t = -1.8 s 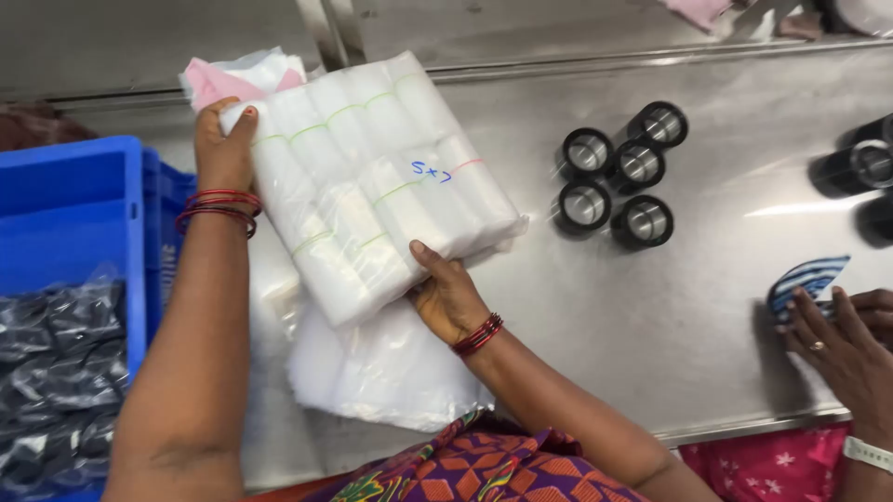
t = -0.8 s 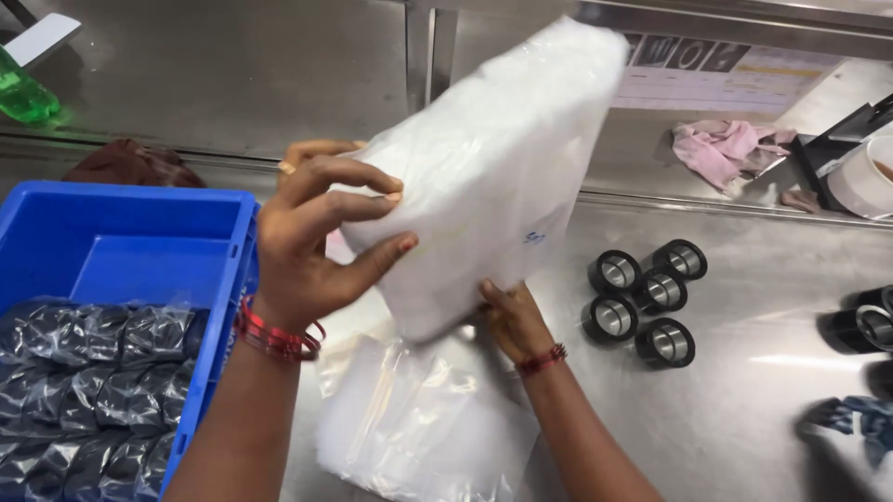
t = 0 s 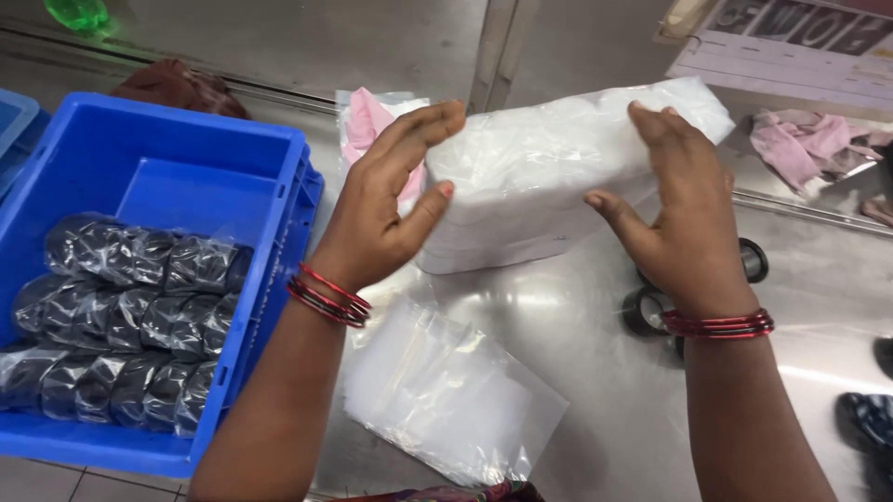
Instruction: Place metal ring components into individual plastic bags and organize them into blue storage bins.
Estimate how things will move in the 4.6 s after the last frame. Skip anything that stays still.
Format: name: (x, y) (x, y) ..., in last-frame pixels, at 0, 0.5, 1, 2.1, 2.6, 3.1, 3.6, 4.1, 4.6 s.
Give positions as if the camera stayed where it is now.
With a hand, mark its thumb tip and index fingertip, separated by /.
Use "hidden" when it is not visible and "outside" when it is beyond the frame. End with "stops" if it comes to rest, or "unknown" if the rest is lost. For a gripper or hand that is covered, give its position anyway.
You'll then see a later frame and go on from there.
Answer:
large pack of bundled plastic bags: (551, 174) (540, 174) (568, 172) (586, 202) (569, 220) (563, 223) (570, 233) (566, 236) (583, 238)
left hand: (449, 192)/(461, 124) (496, 189)/(455, 151) (519, 185)/(500, 163) (557, 249)/(561, 198) (542, 229)/(543, 200) (554, 227)/(559, 191) (547, 230)/(564, 216) (541, 225)/(551, 217) (543, 234)/(554, 225)
right hand: (586, 197)/(633, 113) (573, 215)/(620, 150) (583, 216)/(613, 147) (598, 176)/(619, 177) (590, 227)/(645, 215) (595, 209)/(617, 204) (598, 214)/(615, 201) (598, 180)/(606, 182) (582, 197)/(608, 206)

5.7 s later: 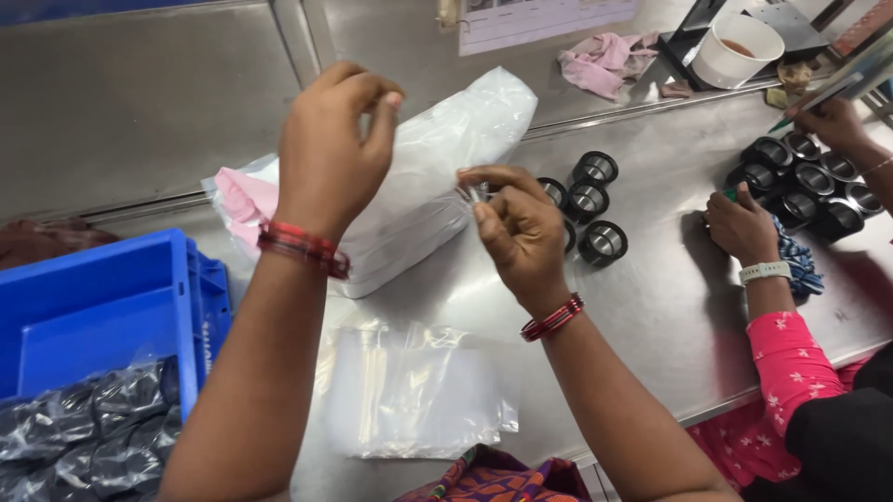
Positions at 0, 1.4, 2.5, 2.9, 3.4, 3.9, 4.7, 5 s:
large pack of bundled plastic bags: (419, 181) (420, 197) (435, 186) (416, 176) (402, 196) (371, 178) stops
left hand: (390, 99)/(395, 98) (424, 159)/(422, 149) (402, 139)/(415, 144) (378, 99)/(375, 89) (427, 153)/(390, 104) (271, 80)/(254, 81) (230, 98)/(236, 79) (223, 130)/(253, 99)
right hand: (477, 204)/(494, 233) (464, 116)/(459, 113) (501, 90)/(498, 96) (590, 180)/(601, 182) (437, 138)/(464, 62) (501, 57)/(505, 50) (558, 56)/outside (474, 114)/(457, 29)

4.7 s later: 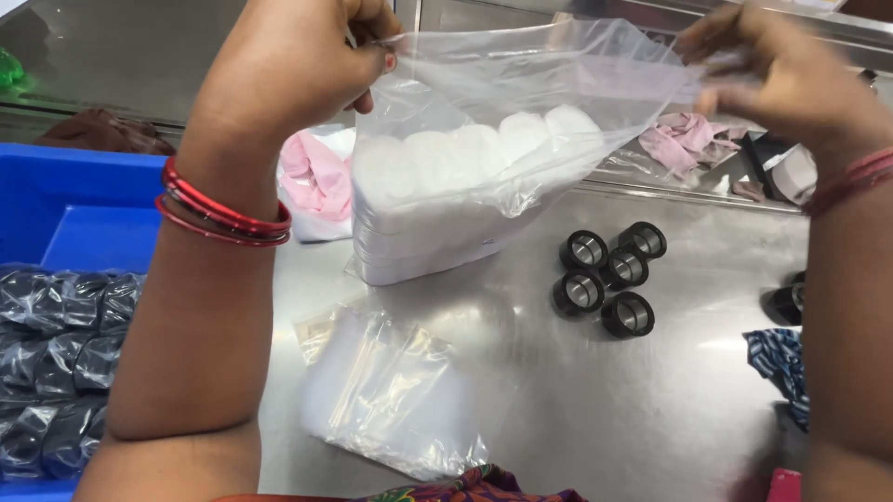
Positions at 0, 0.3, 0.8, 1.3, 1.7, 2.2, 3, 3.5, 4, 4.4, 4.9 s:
large pack of bundled plastic bags: (474, 167) (479, 163) (523, 273) (611, 246) (528, 135) (519, 118) (523, 120) (530, 172) stops
black metal ring: (578, 293) (578, 293) (578, 293) (578, 293) (578, 293) (578, 293) (578, 293) (578, 293) (592, 279) (570, 375) (519, 373)
small clear plastic bag: hidden hidden hidden hidden hidden hidden hidden hidden (498, 377) (489, 380) (527, 386)
left hand: (381, 57)/(392, 43) (373, 83)/(409, 63) (365, 287)/(454, 276) (429, 161)/(488, 163) (482, 130)/(473, 117) (492, 188)/(450, 145) (460, 177)/(452, 151) (378, 234)/(380, 230) (512, 426)/(516, 416) (508, 384)/(511, 379) (545, 351)/(546, 348)
right hand: (694, 105)/(690, 39) (589, 138)/(594, 55) (750, 230)/(688, 259) (836, 259)/(783, 295) (618, 158)/(602, 179) (585, 140)/(572, 165) (576, 151)/(567, 161) (672, 300)/(679, 304) (563, 294)/(612, 266) (557, 394)/(577, 348) (533, 416)/(527, 361)

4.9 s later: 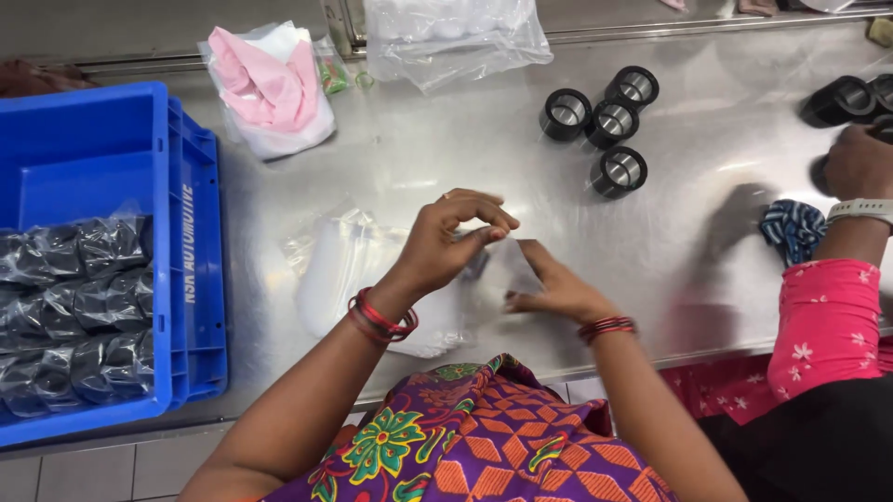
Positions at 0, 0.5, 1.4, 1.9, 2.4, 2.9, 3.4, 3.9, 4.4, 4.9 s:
black metal ring: (486, 261) (514, 250) (493, 136) stops
black metal ring: (565, 114) (565, 114) (575, 117) (516, 253) (507, 242) (514, 237) (554, 135) stops
black metal ring: (618, 172) (618, 172) (618, 172) (618, 172) (618, 172) (618, 172) (644, 165) (530, 249) (537, 243) (536, 238)
small clear plastic bag: (491, 272) (514, 255) (492, 134) stops
small clear plastic bag: hidden hidden (478, 251) (508, 244) (508, 256) (514, 237) (554, 132) stops
small clear plastic bag: hidden hidden hidden hidden hidden hidden (481, 243) (524, 250) (542, 252) (535, 239)
left hand: (506, 235)/(507, 231) (496, 256)/(498, 240) (488, 261)/(488, 262) (493, 246)/(491, 241) (485, 243)/(485, 236) (492, 248)/(491, 225) (496, 256)/(497, 256) (511, 243)/(510, 239) (517, 246)/(518, 237) (515, 250)/(510, 230)
right hand: (508, 299)/(501, 247) (510, 265)/(520, 245) (563, 153)/(575, 92) (522, 233)/(529, 223) (505, 240)/(508, 231) (508, 251)/(517, 234) (599, 184)/(660, 151) (538, 228)/(547, 222) (510, 245)/(525, 235) (526, 252)/(536, 235)

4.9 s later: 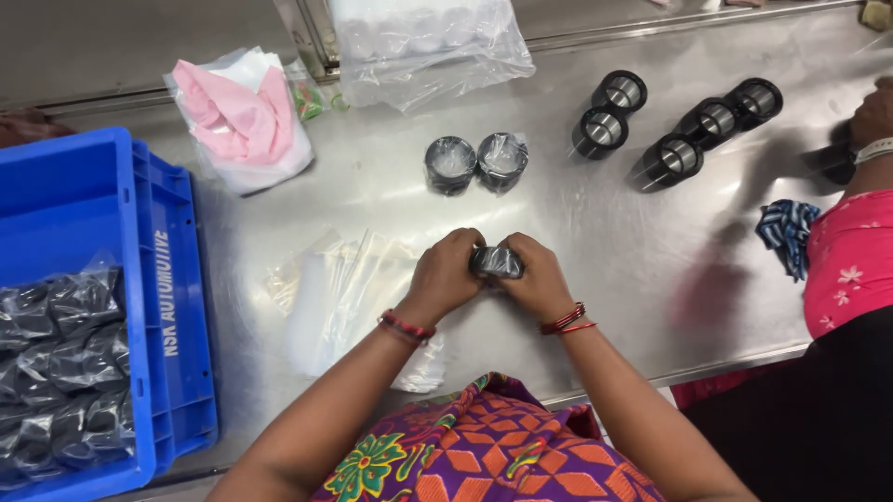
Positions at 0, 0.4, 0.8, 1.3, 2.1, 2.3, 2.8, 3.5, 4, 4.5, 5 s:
black metal ring: (495, 262) (460, 206) stops
black metal ring: (600, 132) (589, 142) (573, 202) (489, 275) (488, 272) (502, 272) (503, 169) stops
black metal ring: (673, 159) (673, 159) (673, 159) (673, 159) (673, 159) (673, 159) (673, 159) (518, 286) (494, 276) (490, 276) (542, 252)
small clear plastic bag: (495, 262) (460, 204) stops
small clear plastic bag: hidden (431, 290) (455, 273) (502, 275) (497, 278) (500, 273) (504, 166) stops
small clear plastic bag: hidden hidden hidden hidden hidden hidden (425, 300) (471, 290) (500, 276) (487, 280) (542, 249)
left hand: (483, 271)/(477, 251) (452, 316)/(449, 315) (472, 285)/(469, 282) (492, 275)/(498, 269) (482, 291)/(483, 257) (481, 276)/(484, 262) (453, 332)/(447, 324) (484, 289)/(480, 283) (475, 283)/(474, 277) (479, 281)/(472, 268) (469, 324)/(471, 314)
right hand: (495, 272)/(504, 254) (540, 172)/(565, 114) (548, 224)/(570, 176) (532, 291)/(525, 259) (493, 277)/(509, 263) (501, 299)/(509, 270) (558, 228)/(602, 184) (517, 284)/(542, 244) (476, 286)/(485, 261) (496, 290)/(496, 271) (528, 293)/(543, 259)

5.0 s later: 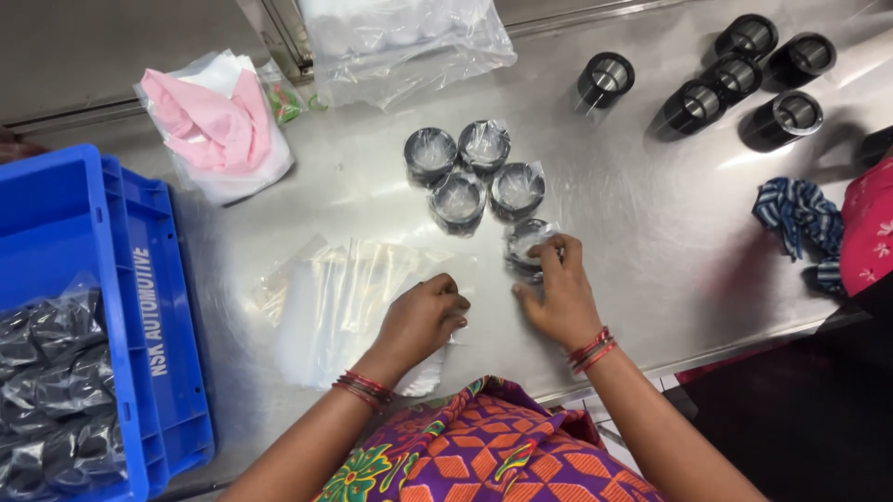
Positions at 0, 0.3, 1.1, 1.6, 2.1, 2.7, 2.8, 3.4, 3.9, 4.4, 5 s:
black metal ring: (606, 79) (606, 79) (506, 292) (471, 309) (426, 295) outside outside hidden hidden hidden hidden
black metal ring: (532, 245) (489, 216) stops
black metal ring: (695, 106) (695, 106) (695, 106) (695, 106) (695, 106) (695, 106) (695, 106) (695, 106) (695, 106) (649, 128) (477, 281)
small clear plastic bag: (532, 243) (490, 214) stops
small clear plastic bag: (435, 296) (430, 299) (429, 293) (490, 309) (461, 289) (150, 284) (31, 314) hidden hidden hidden hidden
small clear plastic bag: hidden hidden hidden hidden hidden hidden hidden hidden (425, 300) (451, 282) (484, 284)
left hand: (463, 323)/(464, 312) (459, 305)/(458, 305) (452, 309)/(449, 302) (489, 290)/(486, 285) (449, 294)/(441, 278) (170, 331)/(75, 290) (50, 371)/outside (67, 353)/(21, 315) (432, 330)/(440, 319) (475, 281)/(473, 280) (476, 289)/(474, 284)
right hand: (521, 287)/(533, 252) (565, 149)/(573, 119) (535, 322)/(527, 254) (492, 339)/(480, 273) (464, 292)/(470, 273) (178, 269)/(133, 263) (40, 285)/outside (189, 246)/(132, 261) (615, 180)/(653, 154) (612, 145)/(675, 101) (516, 279)/(525, 246)

